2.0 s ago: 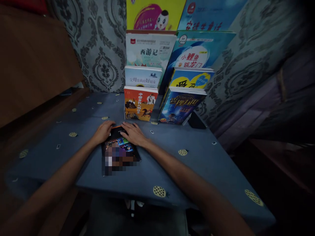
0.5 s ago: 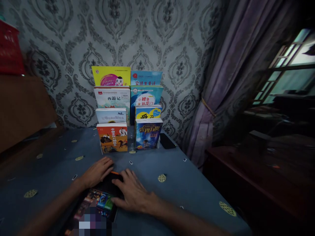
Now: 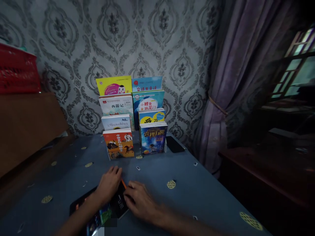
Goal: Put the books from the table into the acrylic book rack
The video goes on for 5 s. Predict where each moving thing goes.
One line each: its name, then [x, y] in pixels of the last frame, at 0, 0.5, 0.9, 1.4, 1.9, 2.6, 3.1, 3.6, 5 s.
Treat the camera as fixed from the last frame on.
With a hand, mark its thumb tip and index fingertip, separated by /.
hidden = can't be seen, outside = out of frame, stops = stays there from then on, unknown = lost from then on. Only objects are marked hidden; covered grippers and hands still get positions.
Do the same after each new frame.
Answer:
black and orange lion book: [101, 208] [101, 203] [102, 203] [106, 200] [106, 201] [103, 199] [101, 197] stops
left hand: [117, 176]/[121, 175] [122, 189]/[124, 185] [126, 208]/[126, 191] [126, 205]/[124, 197] [124, 202]/[124, 196] [117, 215]/[118, 199] outside/[99, 207] [97, 235]/[104, 215] [88, 218]/[93, 203]
right hand: [125, 197]/[123, 199] [127, 187]/[125, 195] [130, 180]/[124, 181] [129, 181]/[124, 186] [128, 179]/[124, 185] [126, 207]/[123, 206] [125, 174]/[122, 178] [121, 186]/[114, 188] outside

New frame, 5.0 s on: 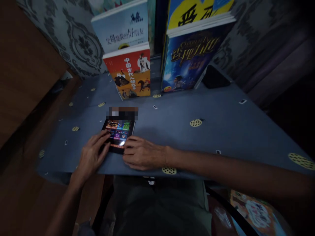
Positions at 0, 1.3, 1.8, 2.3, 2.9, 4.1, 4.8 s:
black and orange lion book: [119, 131] [119, 124] [132, 98] [133, 121] [137, 125] stops
left hand: [109, 145]/[112, 135] [102, 120]/[106, 117] [109, 99]/[110, 103] [118, 108]/[118, 112] [137, 121]/[139, 114] [129, 113]/[130, 107] [136, 125]/[141, 118]
right hand: [125, 163]/[128, 162] [136, 136]/[122, 126] [139, 113]/[138, 110] [144, 105]/[145, 105] [149, 111]/[143, 105] [144, 116]/[149, 102] [145, 116]/[146, 105]

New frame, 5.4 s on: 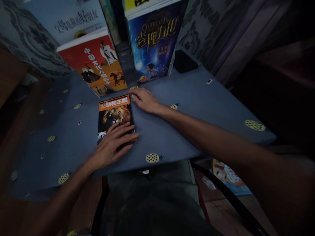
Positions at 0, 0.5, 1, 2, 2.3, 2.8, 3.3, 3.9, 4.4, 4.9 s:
black and orange lion book: [116, 119] [117, 119] [116, 121] [116, 121] [114, 117] [108, 118] [109, 120] [111, 113] [106, 96] [102, 84]
left hand: [130, 143]/[138, 134] [129, 119]/[130, 109] [116, 116]/[115, 107] [100, 110]/[98, 104] [93, 108]/[93, 103] [86, 106]/[87, 101] [96, 109]/[98, 105] [104, 109]/[105, 104] [96, 97]/[100, 93] [91, 85]/[96, 80]
right hand: [131, 96]/[126, 93] [133, 94]/[124, 89] [123, 115]/[119, 106] [117, 112]/[119, 95] [119, 101]/[118, 102] [116, 105]/[119, 109] [115, 106]/[121, 112] [117, 107]/[120, 105] [112, 92]/[116, 89] [109, 78]/[111, 75]

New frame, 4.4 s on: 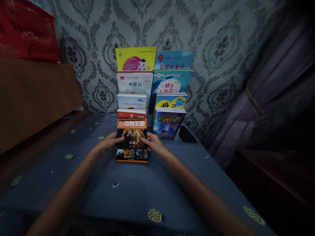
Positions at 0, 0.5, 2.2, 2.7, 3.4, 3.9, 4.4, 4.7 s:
black and orange lion book: [132, 140] [132, 132] [132, 117] [133, 117] [131, 120] [132, 119] [132, 121] [132, 122]
left hand: [126, 139]/[127, 136] [127, 131]/[128, 127] [126, 118]/[125, 113] [125, 119]/[125, 115] [124, 122]/[124, 118] [124, 121]/[123, 119] [123, 123]/[120, 116] [123, 123]/[119, 115]
right hand: [138, 140]/[139, 138] [139, 131]/[140, 129] unknown

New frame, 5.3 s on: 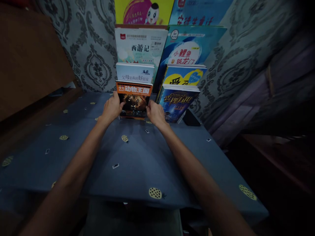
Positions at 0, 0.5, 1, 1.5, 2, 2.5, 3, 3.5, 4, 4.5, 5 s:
left hand: [123, 103]/[119, 94] [122, 98]/[121, 78] [120, 99]/[123, 81] [120, 97]/[122, 82] [121, 94]/[122, 82] [121, 91]/[118, 82] [121, 89]/[119, 79] [122, 89]/[116, 80] [122, 89]/[122, 85] [120, 81]/[121, 86] [121, 81]/[119, 84]
right hand: [147, 107]/[145, 106] [149, 99]/[151, 83] [151, 100]/[147, 86] [148, 90]/[144, 88] [147, 86]/[146, 88] [147, 83]/[150, 87] [149, 83]/[150, 78] [149, 83]/[150, 78] [149, 83]/[149, 79] [151, 82]/[150, 82] [148, 97]/[147, 88]

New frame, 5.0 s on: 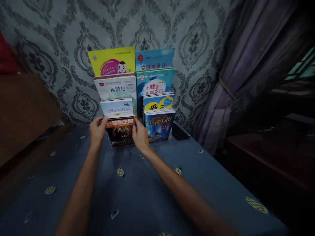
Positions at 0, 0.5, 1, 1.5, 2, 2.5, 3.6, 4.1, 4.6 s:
left hand: [106, 117]/[106, 118] [106, 117]/[106, 118] [106, 118]/[106, 122] [107, 120]/[106, 120] [106, 121]/[106, 121] [106, 121]/[107, 120] [109, 126]/[110, 124] [109, 127]/[108, 122] [110, 127]/[109, 121]

